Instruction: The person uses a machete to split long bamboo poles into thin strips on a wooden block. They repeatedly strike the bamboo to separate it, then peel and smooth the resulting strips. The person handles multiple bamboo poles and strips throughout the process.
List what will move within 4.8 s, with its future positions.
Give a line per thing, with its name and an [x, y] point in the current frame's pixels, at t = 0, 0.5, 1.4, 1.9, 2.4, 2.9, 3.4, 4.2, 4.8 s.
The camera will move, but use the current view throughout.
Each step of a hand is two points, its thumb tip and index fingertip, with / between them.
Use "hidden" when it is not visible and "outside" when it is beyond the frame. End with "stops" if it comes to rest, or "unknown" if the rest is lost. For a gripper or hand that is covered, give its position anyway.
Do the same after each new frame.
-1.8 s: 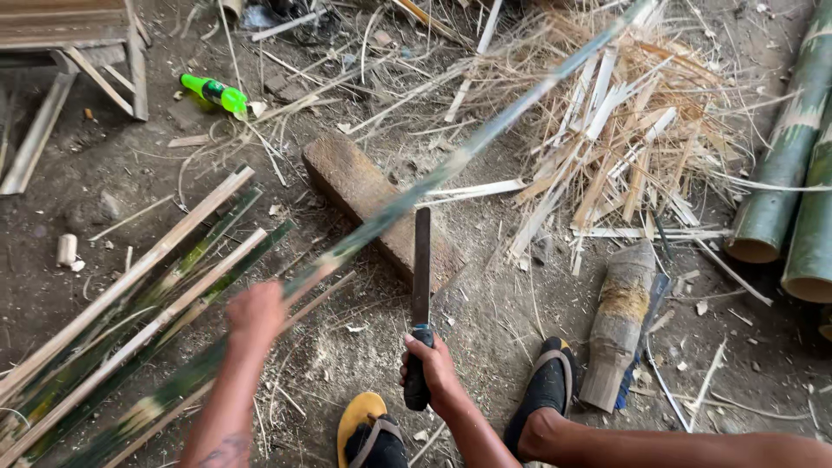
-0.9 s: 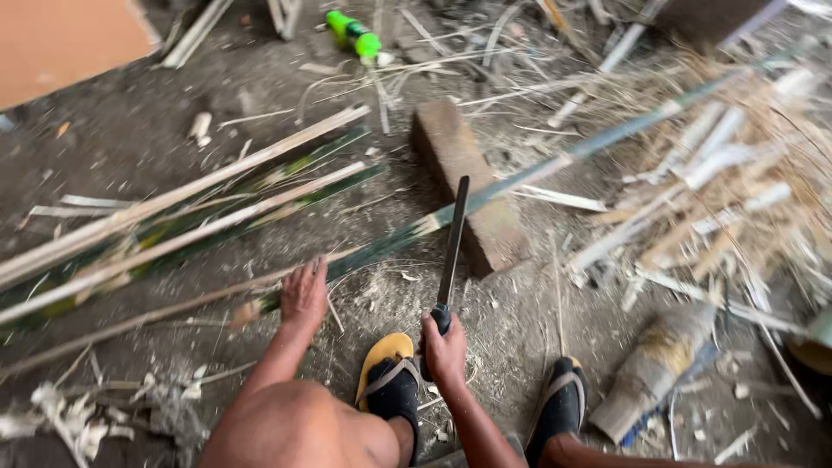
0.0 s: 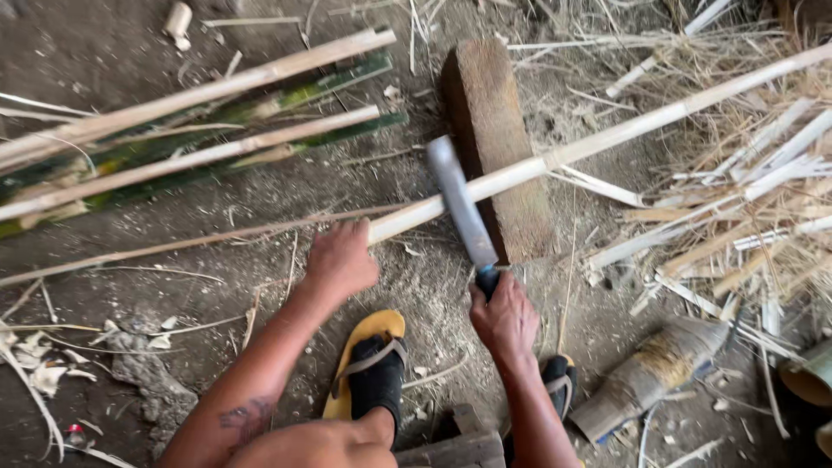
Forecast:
machete with a black handle: [471, 227] [464, 225] [626, 211] [517, 204] [570, 201] [575, 227] [469, 253] [574, 211] [447, 269]
long split bamboo strip: [585, 148] [593, 150] [595, 163] [565, 162] [574, 168] [641, 177] [674, 154] [652, 165] [608, 169]
left hand: [353, 249]/[352, 219] [364, 238]/[358, 239] [327, 248]/[320, 255] [358, 234]/[342, 241] [343, 244]/[332, 250] [360, 241]/[353, 237] [409, 252]/[395, 255] [377, 263]/[365, 262] [383, 253]/[379, 269]
right hand: [475, 286]/[498, 287] [464, 293]/[492, 291] [602, 259]/[617, 273] [503, 276]/[518, 285] [581, 253]/[588, 270] [583, 289]/[601, 294] [492, 301]/[509, 307] [575, 266]/[587, 282] [491, 313]/[513, 314]

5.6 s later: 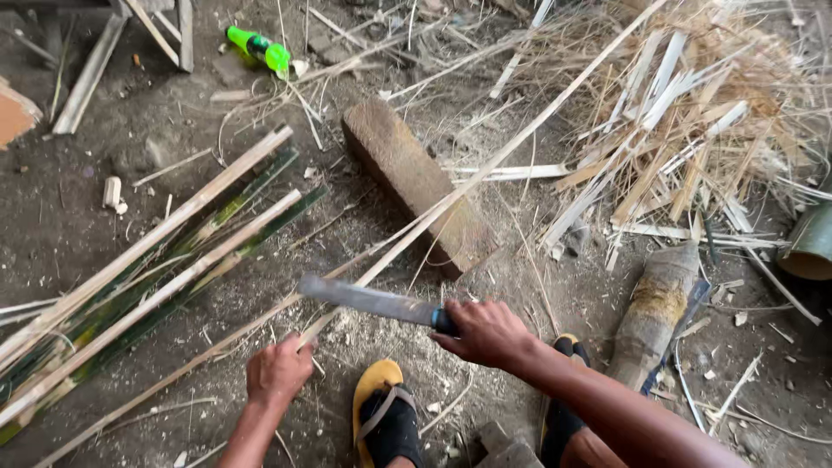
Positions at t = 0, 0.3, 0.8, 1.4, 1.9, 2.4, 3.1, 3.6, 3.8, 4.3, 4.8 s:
machete with a black handle: [393, 307] [533, 171] [430, 239] [473, 212] [539, 169] [446, 209] [525, 181] [407, 266] [407, 266] [508, 195] [379, 263]
long split bamboo strip: [481, 172] [504, 163] [534, 124] [504, 161] [471, 181] [463, 182] [469, 181] [471, 182] [470, 180] [451, 193] [428, 199]
left hand: [302, 345]/[293, 358] [279, 352]/[266, 362] [386, 280]/[385, 287] [337, 316]/[331, 319] [271, 360]/[267, 370] [291, 326]/[282, 323] [273, 325]/[270, 307] [325, 296]/[318, 304] [313, 302]/[309, 315] [279, 325]/[277, 325] [311, 302]/[303, 304]
right hand: [449, 316]/[470, 309] [540, 213]/[565, 225] [459, 277]/[483, 281] [479, 269]/[502, 274] [539, 211]/[558, 228] [482, 250]/[493, 253] [532, 222]/[551, 234] [429, 321]/[453, 316] [445, 303]/[470, 294] [513, 236]/[532, 234] [408, 314]/[436, 307]

